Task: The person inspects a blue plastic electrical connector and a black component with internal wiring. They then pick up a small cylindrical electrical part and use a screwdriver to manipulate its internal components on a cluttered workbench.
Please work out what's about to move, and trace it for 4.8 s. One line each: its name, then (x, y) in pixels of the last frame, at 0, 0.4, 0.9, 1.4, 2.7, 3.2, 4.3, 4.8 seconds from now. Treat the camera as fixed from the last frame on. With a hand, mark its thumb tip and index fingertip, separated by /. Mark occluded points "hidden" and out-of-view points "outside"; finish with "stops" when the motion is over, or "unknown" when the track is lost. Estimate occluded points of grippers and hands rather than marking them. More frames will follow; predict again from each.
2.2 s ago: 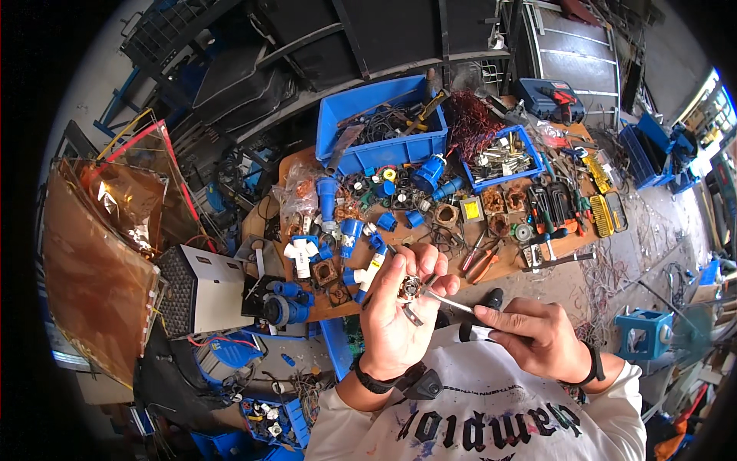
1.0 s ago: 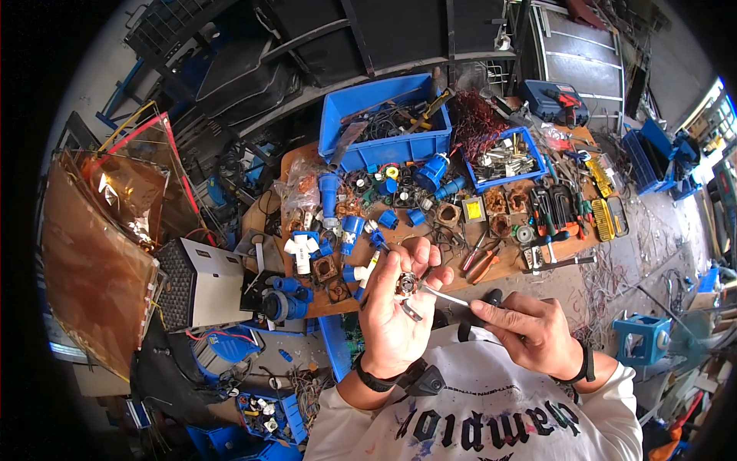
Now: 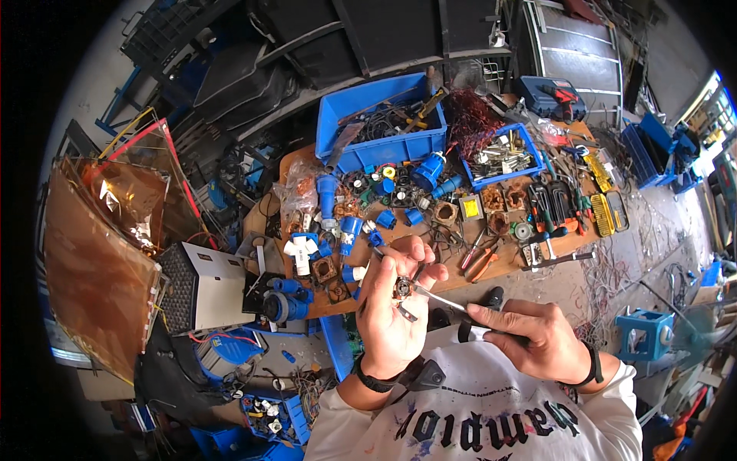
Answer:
small cylindrical electrical part with metal prongs: (403, 288) (407, 289) (407, 294) (416, 297) (412, 304) (415, 305) (423, 313) (414, 301)
screwdriver with green and black handle: (474, 315) (480, 326) (479, 317) (486, 330) (487, 327) (490, 331) (500, 336) (489, 326)
left hand: (381, 261)/(403, 271) (386, 263)/(408, 275) (385, 267)/(407, 279) (398, 269)/(418, 283) (391, 274)/(413, 291) (394, 276)/(420, 283) (407, 283)/(430, 292) (397, 272)/(417, 289)
right hand: (492, 341)/(470, 309) (492, 348)/(467, 316) (495, 344)/(475, 311) (497, 355)/(474, 322) (507, 358)/(490, 323) (515, 359)/(494, 326) (527, 363)/(502, 334) (507, 358)/(486, 325)

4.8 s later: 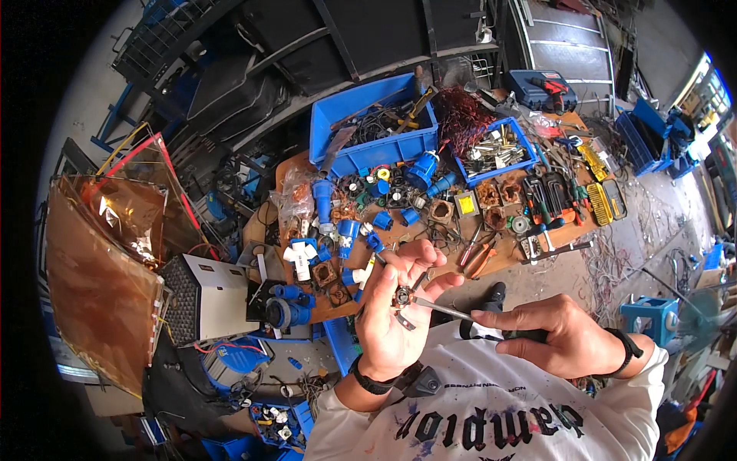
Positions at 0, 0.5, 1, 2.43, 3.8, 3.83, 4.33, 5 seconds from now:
small cylindrical electrical part with metal prongs: (403, 297) (399, 284) (389, 287) (392, 287) (399, 306) (399, 307) (409, 313) (412, 301)
screwdriver with green and black handle: (481, 319) (476, 306) (471, 321) (470, 306) (481, 327) (481, 327) (487, 331) (491, 331)
left hand: (385, 270)/(406, 285) (382, 260)/(403, 273) (371, 261)/(394, 272) (375, 259)/(400, 271) (386, 274)/(404, 297) (386, 274)/(403, 298) (397, 279)/(421, 300) (400, 265)/(423, 286)
right hand: (503, 350)/(478, 318) (502, 331)/(475, 304) (482, 348)/(459, 313) (482, 328)/(462, 297) (507, 356)/(482, 323) (507, 356)/(482, 323) (515, 360)/(487, 330) (505, 354)/(477, 324)

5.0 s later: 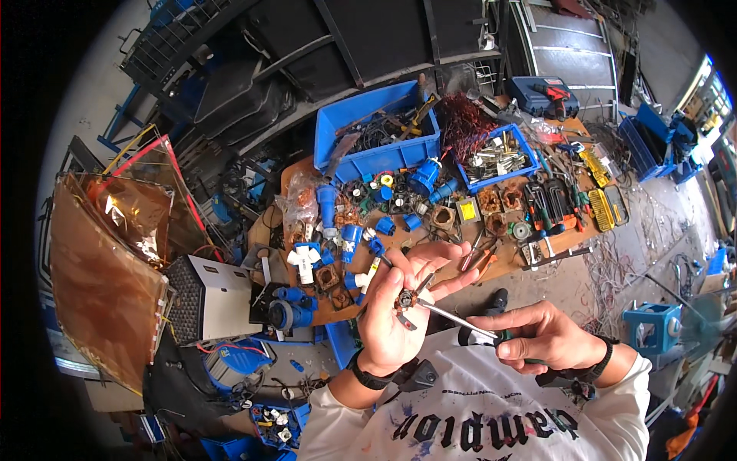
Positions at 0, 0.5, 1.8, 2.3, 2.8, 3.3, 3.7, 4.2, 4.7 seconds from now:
small cylindrical electrical part with metal prongs: (407, 300) (407, 281) (403, 279) (397, 288) (400, 283) (472, 266) (518, 261) (517, 245) (519, 251)
screwdriver with green and black handle: (485, 332) (480, 306) (479, 307) (479, 316) (491, 294) (542, 269) (567, 263) (569, 253) (574, 243)
left hand: (395, 265)/(417, 286) (394, 253)/(414, 266) (385, 247)/(411, 267) (380, 257)/(402, 275) (375, 258)/(411, 257) (431, 244)/(475, 250) (484, 239)/(513, 245) (488, 226)/(515, 232) (484, 228)/(519, 238)
right hand: (498, 355)/(471, 325) (502, 334)/(476, 303) (488, 335)/(469, 296) (496, 329)/(463, 308) (506, 325)/(483, 288) (564, 294)/(540, 263) (586, 282)/(567, 259) (585, 276)/(566, 246) (592, 262)/(567, 244)

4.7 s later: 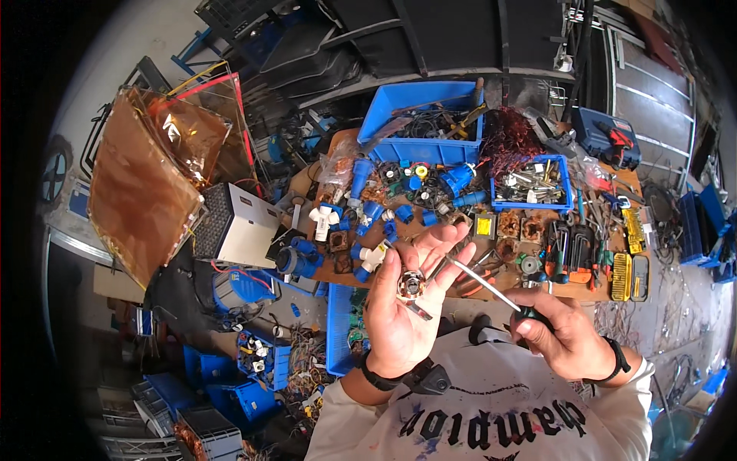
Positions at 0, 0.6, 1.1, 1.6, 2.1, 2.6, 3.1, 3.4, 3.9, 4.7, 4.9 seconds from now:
small cylindrical electrical part with metal prongs: (412, 285) (409, 299) (413, 306) (423, 302) (422, 296) (414, 297) (415, 299) (413, 300) (410, 307) (410, 301) (414, 299)
screwdriver with green and black handle: (510, 303) (498, 327) (499, 334) (505, 329) (502, 325) (491, 326) (488, 318) (486, 318) (491, 336) (489, 330) (491, 326)
left hand: (388, 251)/(416, 272) (382, 264)/(413, 290) (387, 268)/(416, 295) (410, 264)/(429, 291) (408, 261)/(430, 283) (399, 265)/(423, 285) (403, 267)/(424, 286) (404, 268)/(421, 289) (400, 273)/(418, 294) (393, 267)/(416, 289) (397, 265)/(418, 287)
right hand: (517, 331)/(505, 301) (513, 349)/(501, 321) (516, 353)/(502, 330) (521, 349)/(508, 335) (514, 335)/(496, 329) (510, 319)/(480, 335) (499, 336)/(486, 311) (497, 338)/(485, 311) (508, 327)/(476, 341) (508, 319)/(474, 341) (506, 323)/(476, 333)

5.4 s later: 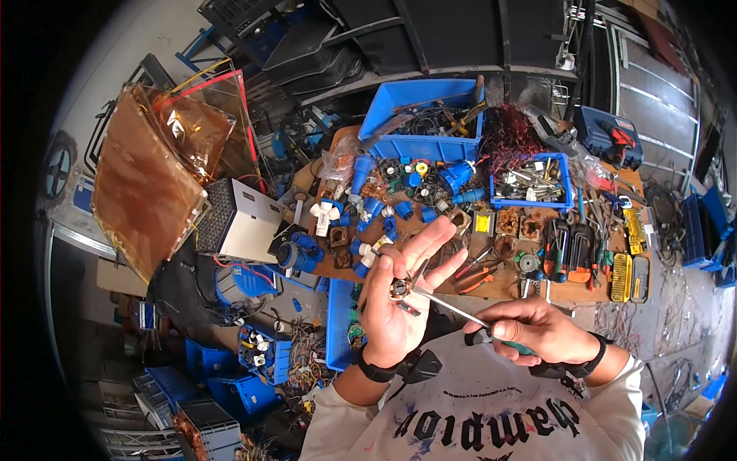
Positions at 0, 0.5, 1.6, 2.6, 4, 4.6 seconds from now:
small cylindrical electrical part with metal prongs: (400, 289) (395, 291) (431, 307) (441, 308) (437, 318) (441, 316)
screwdriver with green and black handle: (480, 323) (477, 329) (450, 303) (458, 294) (453, 303) (449, 327)
left hand: (382, 255)/(403, 277) (376, 258)/(396, 281) (415, 277)/(442, 232) (436, 277)/(456, 223) (437, 286)/(462, 234) (438, 281)/(466, 230)
right hand: (495, 326)/(467, 330) (497, 319)/(462, 339) (457, 312)/(457, 292) (470, 306)/(472, 295) (459, 321)/(467, 304) (472, 336)/(469, 309)

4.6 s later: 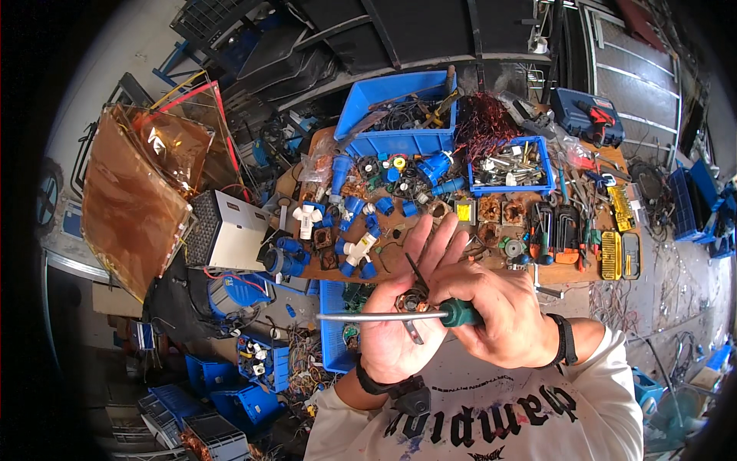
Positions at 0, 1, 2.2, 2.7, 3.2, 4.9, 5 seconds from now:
small cylindrical electrical part with metal prongs: (412, 304) (371, 296) (366, 302) (368, 295) (372, 296) (367, 291) (366, 290)
screwdriver with green and black handle: (420, 315) (467, 307) (454, 319) (456, 306) (460, 312) (453, 314) (452, 314)
left hand: (406, 270)/(432, 216) (357, 272)/(363, 219) (358, 280)/(367, 233) (363, 274)/(375, 229) (367, 275)/(379, 231) (357, 268)/(370, 227) (357, 267)/(369, 226)
right hand: (447, 323)/(438, 295) (484, 332)/(483, 307) (470, 333)/(461, 337) (470, 327)/(467, 308) (469, 337)/(464, 317) (463, 334)/(455, 325) (464, 331)/(453, 332)

